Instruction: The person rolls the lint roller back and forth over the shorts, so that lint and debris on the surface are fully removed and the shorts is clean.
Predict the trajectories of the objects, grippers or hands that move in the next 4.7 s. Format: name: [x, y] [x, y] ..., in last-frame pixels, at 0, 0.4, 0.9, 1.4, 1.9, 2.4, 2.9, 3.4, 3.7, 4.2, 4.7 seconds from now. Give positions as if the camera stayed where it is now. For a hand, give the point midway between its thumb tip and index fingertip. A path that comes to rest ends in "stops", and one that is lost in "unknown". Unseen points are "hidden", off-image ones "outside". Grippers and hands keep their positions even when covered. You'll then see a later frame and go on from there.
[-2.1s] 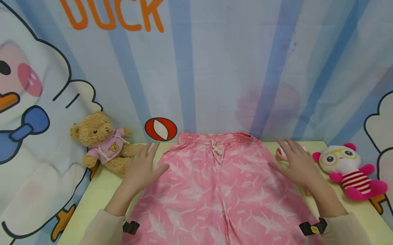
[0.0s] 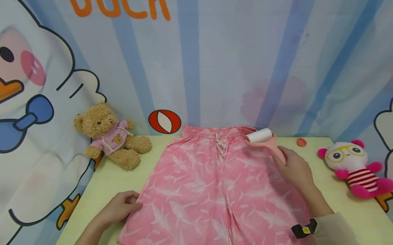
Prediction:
pink lint roller with white roll: [268, 143] [216, 158] [168, 193] [158, 206] [158, 207] [171, 210] [192, 215] [216, 216] [225, 216] [228, 216] [216, 215]
right hand: [269, 149] [224, 160] [182, 189] [172, 202] [172, 204] [183, 206] [205, 212] [227, 214] [237, 214] [240, 216] [228, 213]

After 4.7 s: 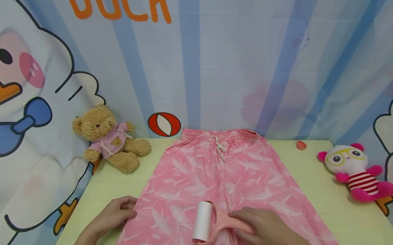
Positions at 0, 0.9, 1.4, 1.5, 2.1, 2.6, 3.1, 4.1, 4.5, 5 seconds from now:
pink lint roller with white roll: [220, 221] [173, 211] [163, 212] [162, 212] [163, 182] [167, 178] [182, 179] [227, 184] [230, 185] [213, 184]
right hand: [229, 217] [185, 205] [176, 206] [176, 206] [175, 179] [177, 175] [191, 176] [234, 182] [238, 183] [221, 181]

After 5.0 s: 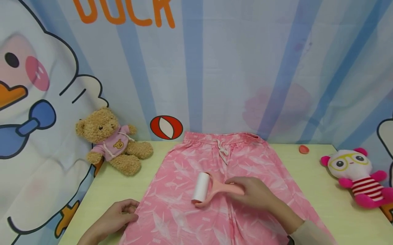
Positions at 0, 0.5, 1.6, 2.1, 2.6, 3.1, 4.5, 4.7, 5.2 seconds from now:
pink lint roller with white roll: [215, 187] [191, 184] [176, 175] [187, 159] [185, 158] [199, 158] [230, 162] [224, 162] [203, 159]
right hand: [223, 184] [200, 181] [187, 172] [196, 159] [194, 156] [206, 157] [236, 161] [230, 161] [211, 157]

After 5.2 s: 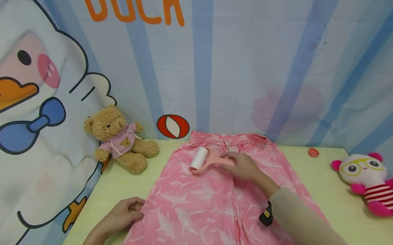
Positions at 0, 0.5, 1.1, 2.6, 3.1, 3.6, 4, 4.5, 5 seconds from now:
pink lint roller with white roll: [209, 159] [192, 157] [194, 147] [252, 159] [248, 158] [266, 159] [285, 160] [300, 165] [291, 163]
right hand: [217, 158] [200, 156] [205, 148] [258, 159] [254, 158] [272, 159] [289, 160] [304, 162] [295, 162]

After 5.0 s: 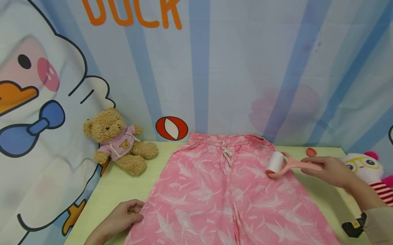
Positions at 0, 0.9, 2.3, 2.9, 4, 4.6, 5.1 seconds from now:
pink lint roller with white roll: [289, 163] [250, 158] [249, 181] [257, 182] [309, 188] [307, 187] [285, 185]
right hand: [293, 162] [256, 157] [256, 177] [264, 178] [312, 184] [311, 183] [291, 181]

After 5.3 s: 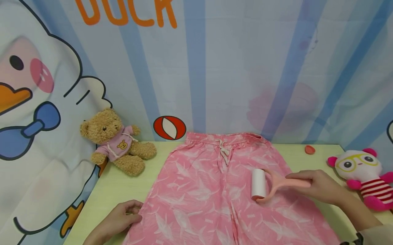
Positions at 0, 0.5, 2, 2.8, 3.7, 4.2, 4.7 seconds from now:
pink lint roller with white roll: [274, 182] [251, 181] [265, 214] [276, 222] [321, 226] [325, 225] [329, 223]
right hand: [281, 178] [259, 176] [273, 205] [283, 215] [324, 219] unknown

